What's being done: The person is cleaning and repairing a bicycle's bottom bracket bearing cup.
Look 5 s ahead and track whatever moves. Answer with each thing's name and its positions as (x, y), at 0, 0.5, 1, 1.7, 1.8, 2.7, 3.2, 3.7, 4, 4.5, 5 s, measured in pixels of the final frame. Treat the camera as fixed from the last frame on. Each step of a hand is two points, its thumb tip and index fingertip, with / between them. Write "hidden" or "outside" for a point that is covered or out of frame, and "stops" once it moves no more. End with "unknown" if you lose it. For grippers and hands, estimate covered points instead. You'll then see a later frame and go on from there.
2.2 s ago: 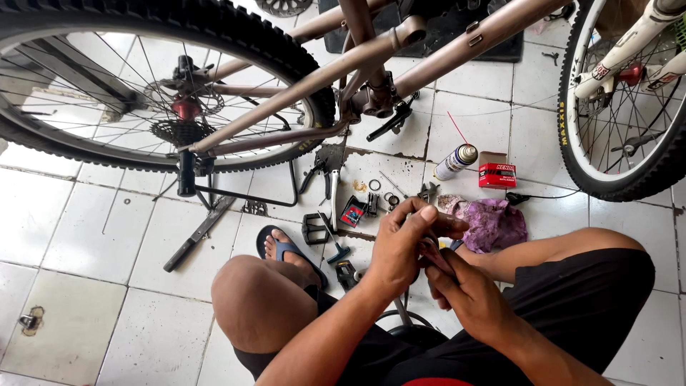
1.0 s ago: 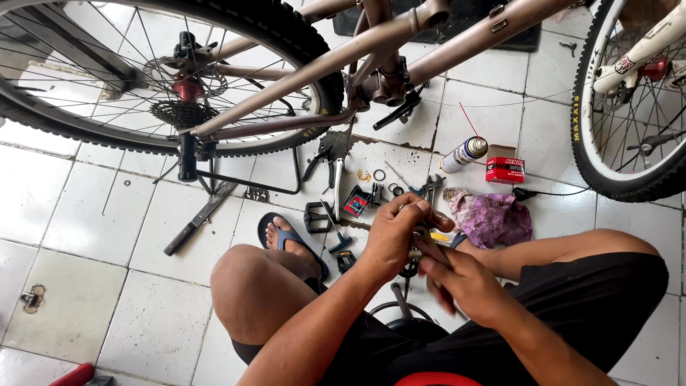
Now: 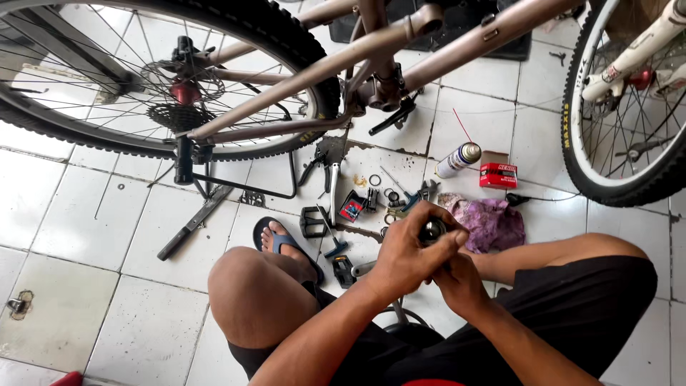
metal slip-joint pliers: (434, 254) (437, 253) (440, 251) (435, 244) (431, 241) (426, 257) (427, 255) (454, 268) (463, 248) (454, 223) (461, 251)
bottom bracket bearing cup: (432, 231) (438, 229) (410, 201) (396, 201) (398, 204) (409, 218) (413, 220) (401, 212) (407, 215) (427, 230) (425, 204)
left hand: (461, 235)/(452, 224) (464, 245)/(457, 218) (397, 186)/(422, 200) (381, 179)/(410, 194) (388, 185)/(412, 198) (389, 187)/(427, 222) (398, 193)/(431, 223) (381, 185)/(420, 219) (392, 185)/(422, 218) (423, 210)/(437, 216) (416, 196)/(416, 204)
right hand: (428, 259)/(431, 276) (434, 256)/(435, 274) (434, 263)/(417, 254) (436, 257)/(433, 242) (431, 255)/(434, 252) (421, 264)/(413, 265) (421, 265)/(422, 268) (450, 280)/(436, 267) (446, 261)/(441, 239) (429, 239)/(439, 226) (455, 261)/(441, 267)

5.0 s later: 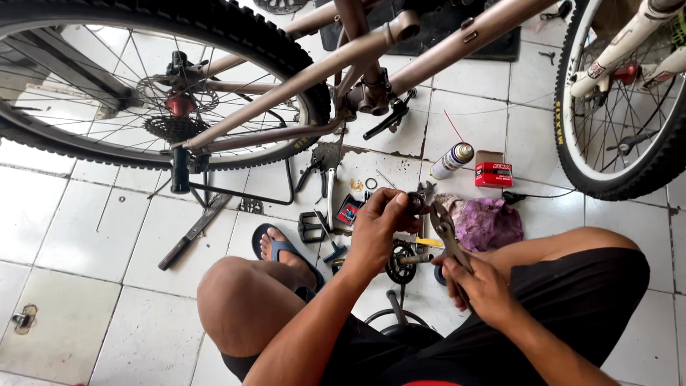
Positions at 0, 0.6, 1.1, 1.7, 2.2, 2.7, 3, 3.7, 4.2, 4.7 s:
metal slip-joint pliers: (453, 250) (448, 257) (466, 258) (473, 258) (580, 250) (560, 252) (559, 260) (457, 280) (439, 266) (436, 262)
bottom bracket bearing cup: (414, 204) (418, 215) (423, 229) (423, 225) (434, 231) (439, 243) (436, 240) (411, 220) (398, 213) (394, 239)
left hand: (405, 196)/(406, 204) (419, 213)/(418, 212) (433, 232)/(432, 224) (427, 232)/(431, 216) (428, 227)/(441, 223) (434, 237)/(450, 237) (435, 236)/(449, 230) (401, 202)/(426, 206) (407, 203)/(409, 207) (378, 228)/(405, 229)
right hand: (448, 260)/(435, 266) (446, 270)/(440, 288) (484, 280)/(462, 261) (487, 272)/(464, 266) (535, 242)/(523, 236) (518, 236)/(512, 235) (513, 241)/(503, 236) (422, 253)/(420, 235) (473, 288)/(429, 272) (456, 287)/(450, 261)

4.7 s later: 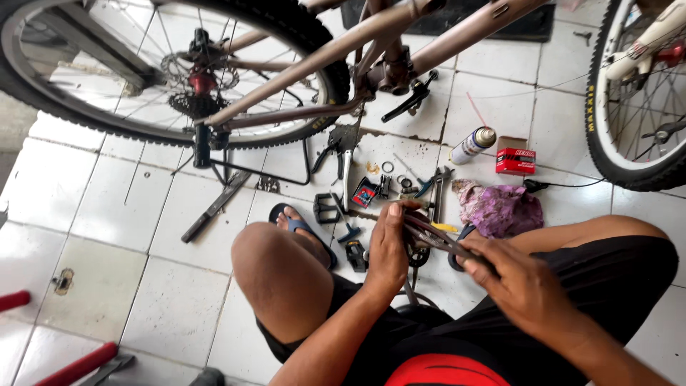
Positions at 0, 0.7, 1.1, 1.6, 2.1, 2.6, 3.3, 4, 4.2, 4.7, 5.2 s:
metal slip-joint pliers: (450, 242) (415, 241) (428, 245) (437, 251) (440, 252) (440, 249) hidden hidden hidden hidden (460, 277)
bottom bracket bearing cup: (408, 218) (392, 214) (392, 211) (399, 215) (400, 218) (401, 214) (426, 238) (434, 239) (440, 236) (437, 230) (435, 231)
left hand: (393, 206)/(420, 208) (389, 197)/(397, 207) (406, 196)/(405, 207) (416, 203)/(415, 215) (418, 206)/(417, 214) (417, 203)/(417, 212) (454, 239)/(444, 238) (455, 232)/(452, 238) (460, 231)/(457, 235) (455, 222)/(450, 229) (457, 227)/(455, 234)
right hand: (469, 268)/(465, 243) (426, 258)/(430, 253) (436, 256)/(432, 258) (441, 258)/(445, 273) (444, 260)/(447, 278) (442, 256)/(437, 256) (465, 277)/(445, 276) (467, 277)/(471, 289) (469, 276)/(481, 297) (464, 268)/(455, 257) (468, 263)/(470, 296)

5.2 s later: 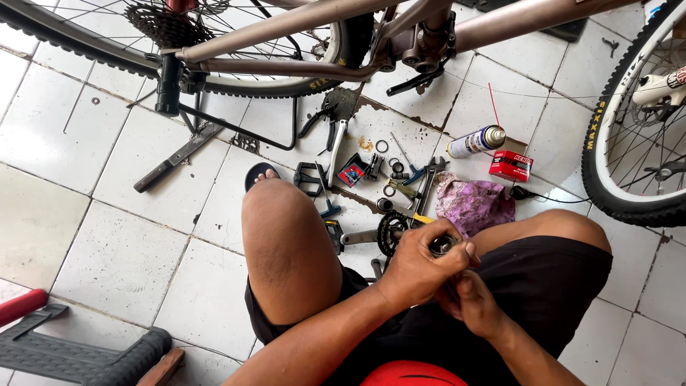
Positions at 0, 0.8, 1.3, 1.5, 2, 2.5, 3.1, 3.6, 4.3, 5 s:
bottom bracket bearing cup: (442, 246) (433, 233) (438, 234) (436, 235) (441, 236) (442, 235) (441, 239) (443, 240) (444, 241) (458, 246)
left hand: (469, 246)/(464, 253) (461, 229)/(458, 238) (469, 232)/(464, 243) (462, 232)/(462, 241) (467, 234)/(465, 245) (466, 232)/(464, 240) (469, 237)/(463, 246) (468, 240)/(459, 243) (466, 241)/(460, 240) (494, 248)/(483, 235)
right hand: (466, 282)/(454, 310) (452, 269)/(445, 294) (462, 273)/(438, 296) (448, 272)/(437, 282) (458, 274)/(432, 285) (456, 275)/(447, 285) (462, 274)/(447, 300) (454, 278)/(445, 258) (455, 279)/(445, 270) (457, 268)/(450, 261)

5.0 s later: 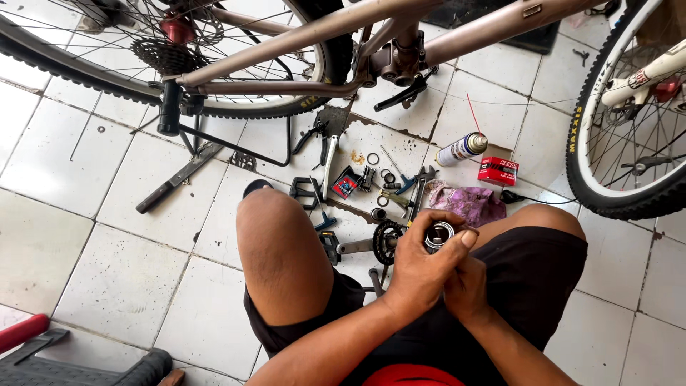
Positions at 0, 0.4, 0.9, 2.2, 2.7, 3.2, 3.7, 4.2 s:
metal slip-joint pliers: hidden hidden hidden hidden (451, 244) (455, 271) (455, 279) (456, 271)
bottom bracket bearing cup: (438, 236) (437, 238) (432, 233) (431, 223) (439, 221) (427, 261) (428, 267) (426, 261)
left hand: (469, 235)/(460, 225) (466, 233)/(459, 237) (457, 229)/(453, 235) (459, 223)/(449, 225) (456, 228)/(454, 200) (438, 280)/(433, 254) (438, 289)/(436, 256) (438, 281)/(436, 250)
right hand: (445, 263)/(440, 259) (448, 268)/(444, 258) (449, 272)/(449, 284) (453, 257)/(442, 290) (463, 251)/(438, 273) (466, 295)/(466, 253) (471, 290)/(485, 307) (466, 288)/(450, 258)

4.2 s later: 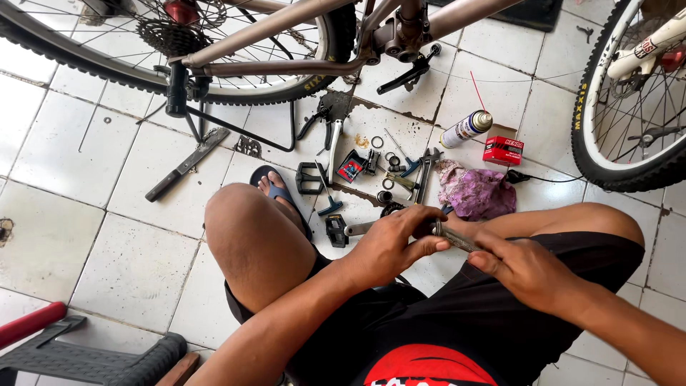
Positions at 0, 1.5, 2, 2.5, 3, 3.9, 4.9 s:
metal slip-joint pliers: (463, 242) (483, 250) (493, 231) (492, 225) (436, 250) (450, 247) (447, 250)
bottom bracket bearing cup: (434, 228) (429, 216) (433, 207) (419, 206) (391, 185) (406, 183) (429, 204)
left hand: (446, 246)/(444, 218) (425, 202)/(432, 218) (425, 206)/(425, 204) (412, 193)/(410, 204) (385, 175)/(391, 186) (403, 184)/(395, 195) (433, 211)/(434, 193)
right hand: (474, 257)/(457, 231) (468, 253)/(472, 252) (504, 231)/(498, 223) (530, 231)/(510, 223) (489, 300)/(445, 254) (443, 258)/(423, 251) (446, 264)/(426, 248)

